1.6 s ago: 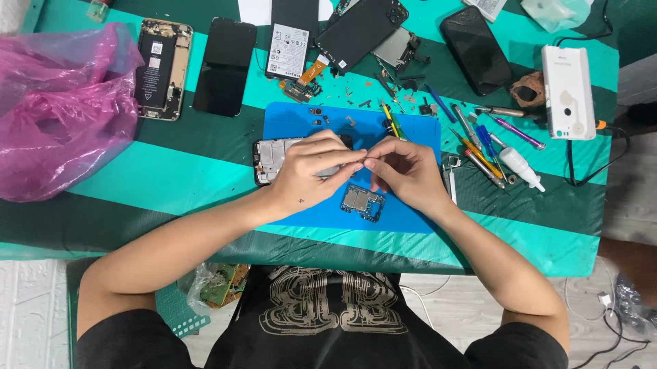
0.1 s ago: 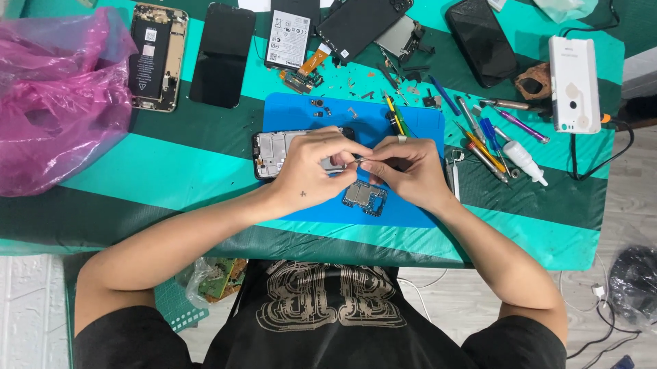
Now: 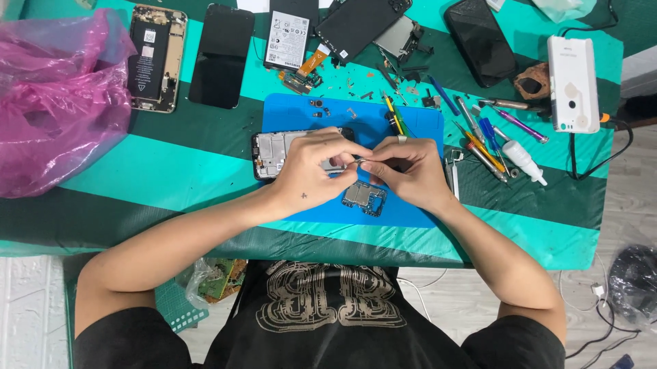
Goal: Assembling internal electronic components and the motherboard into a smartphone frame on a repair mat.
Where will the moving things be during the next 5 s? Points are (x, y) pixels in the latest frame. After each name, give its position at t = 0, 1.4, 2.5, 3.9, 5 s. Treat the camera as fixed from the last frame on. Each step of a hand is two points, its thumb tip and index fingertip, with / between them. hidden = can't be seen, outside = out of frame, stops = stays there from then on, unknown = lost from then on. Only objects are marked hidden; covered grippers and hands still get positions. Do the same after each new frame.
left hand: (351, 162)/(371, 156) (353, 160)/(345, 173) (306, 94)/(305, 82) (286, 93)/(288, 98) (283, 98)/(283, 103)

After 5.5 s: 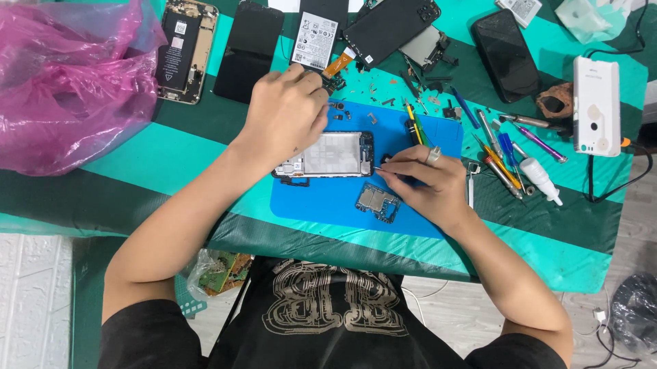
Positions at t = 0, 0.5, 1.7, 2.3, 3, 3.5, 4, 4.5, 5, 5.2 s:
tiny black camera bracket: (377, 169) (388, 172) (407, 155) (408, 162) (405, 157) (397, 161) (392, 167) (391, 168) (397, 179) hidden
small square silver camera module: hidden (371, 159) (374, 153) (383, 165) (383, 163) (382, 163) (389, 167) (389, 169) (394, 179) hidden
left hand: (318, 102)/(314, 107) (362, 154)/(368, 155) (373, 157)/(377, 141) (380, 168)/(389, 158) (379, 164)/(392, 153) (377, 165)/(390, 152) (382, 169)/(391, 156) (382, 172)/(386, 156) (384, 176)/(385, 170) (377, 177)/(376, 168)
right hand: (380, 177)/(383, 169) (389, 176)/(399, 176) (398, 162)/(407, 147) (413, 153)/(410, 153) (409, 154)/(417, 154) (393, 168)/(401, 168) (393, 171)/(399, 172) (393, 174)/(400, 174) (417, 184)/(407, 186) (418, 184)/(412, 190)

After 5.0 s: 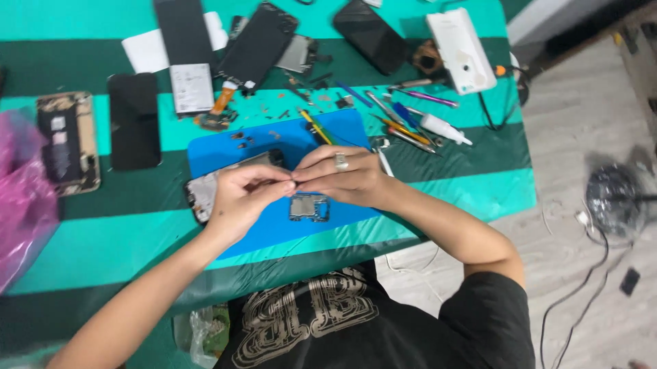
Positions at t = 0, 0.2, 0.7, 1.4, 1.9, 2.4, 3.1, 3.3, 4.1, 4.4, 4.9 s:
tiny black camera bracket: (296, 183) hidden hidden hidden hidden hidden hidden hidden (297, 175) (300, 173) (297, 167)
small square silver camera module: (294, 184) hidden hidden hidden hidden hidden hidden hidden (295, 176) (298, 174) (296, 168)
left hand: (292, 184)/(291, 178) (291, 186)/(288, 178) (284, 187)/(282, 179) (291, 189)/(295, 183) (289, 184)/(295, 182) (298, 187)/(299, 187) (296, 185)/(297, 185) (296, 182)/(299, 182) (292, 172)/(302, 167) (291, 171)/(302, 167) (289, 165)/(300, 162)
right hand: (302, 183)/(297, 188) (306, 182)/(304, 189) (315, 189)/(309, 189) (314, 195)/(306, 188) (307, 188)/(304, 181) (310, 189)/(306, 184) (312, 190)/(308, 185) (310, 188)/(306, 185) (293, 176)/(299, 175) (293, 174)/(301, 175) (292, 171)/(301, 167)

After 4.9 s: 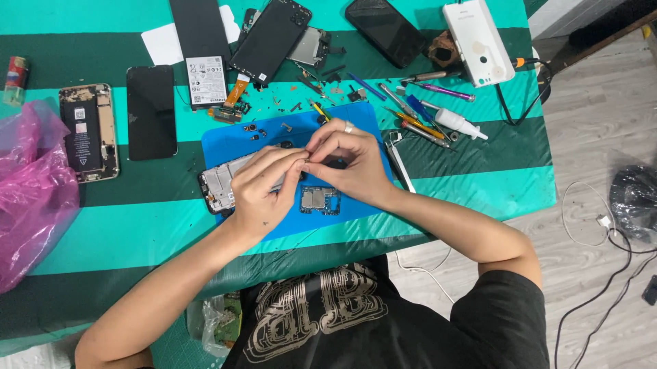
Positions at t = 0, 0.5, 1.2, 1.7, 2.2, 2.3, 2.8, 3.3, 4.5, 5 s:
left hand: (298, 157)/(309, 155) (298, 161)/(309, 154) (300, 155)/(305, 159) (313, 161)/(318, 157) (317, 166)/(317, 169) (317, 165)/(317, 169) (314, 167)/(318, 169) (310, 165)/(317, 162) (311, 167)/(307, 163) (296, 161)/(301, 163)
right hand: (301, 164)/(310, 160) (305, 161)/(309, 157) (308, 162)/(302, 152) (310, 167)/(307, 155) (310, 167)/(307, 157) (310, 167)/(307, 156) (308, 165)/(303, 156) stops

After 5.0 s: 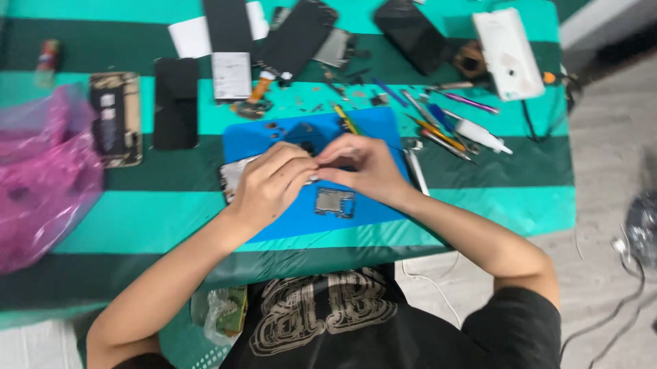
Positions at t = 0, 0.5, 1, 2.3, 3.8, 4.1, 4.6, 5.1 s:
left hand: (316, 163)/(320, 165) (307, 166)/(307, 170) (308, 172)/(309, 181) (309, 179)/(315, 174) (310, 176)/(315, 175) (308, 175)/(315, 175) (301, 179)/(319, 174) (308, 174)/(320, 168)
right hand: (317, 176)/(319, 156) (323, 173)/(320, 165) (321, 180)/(315, 172) (320, 173)/(316, 179) (323, 169)/(319, 172) stops

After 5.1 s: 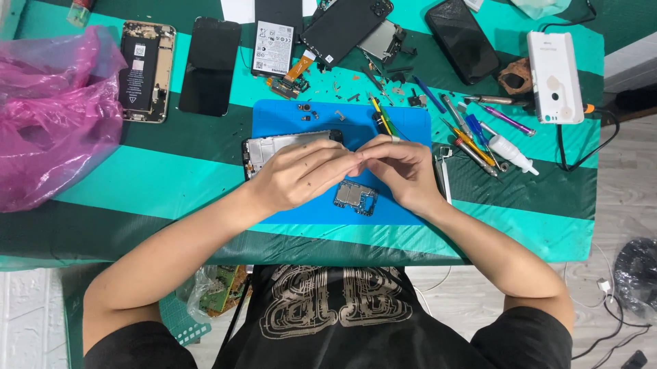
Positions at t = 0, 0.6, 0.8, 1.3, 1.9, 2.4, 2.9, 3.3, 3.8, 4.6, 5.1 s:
left hand: (351, 161)/(367, 156) (280, 114)/(298, 86) (273, 109)/(288, 86) (279, 109)/(292, 86) (275, 109)/(291, 87) (281, 106)/(287, 96) (285, 105)/(288, 92) (287, 103)/(286, 95) (283, 104)/(284, 98) (288, 105)/(287, 98) (285, 109)/(290, 95)
right hand: (364, 160)/(352, 160) (366, 153)/(353, 135) (362, 156)/(349, 138) (355, 159)/(346, 144) (355, 161)/(346, 148) (354, 164)/(344, 151) (350, 165)/(343, 152) (355, 167)/(342, 154) (352, 166)/(341, 154) (347, 167)/(338, 156) (346, 168)/(338, 157)

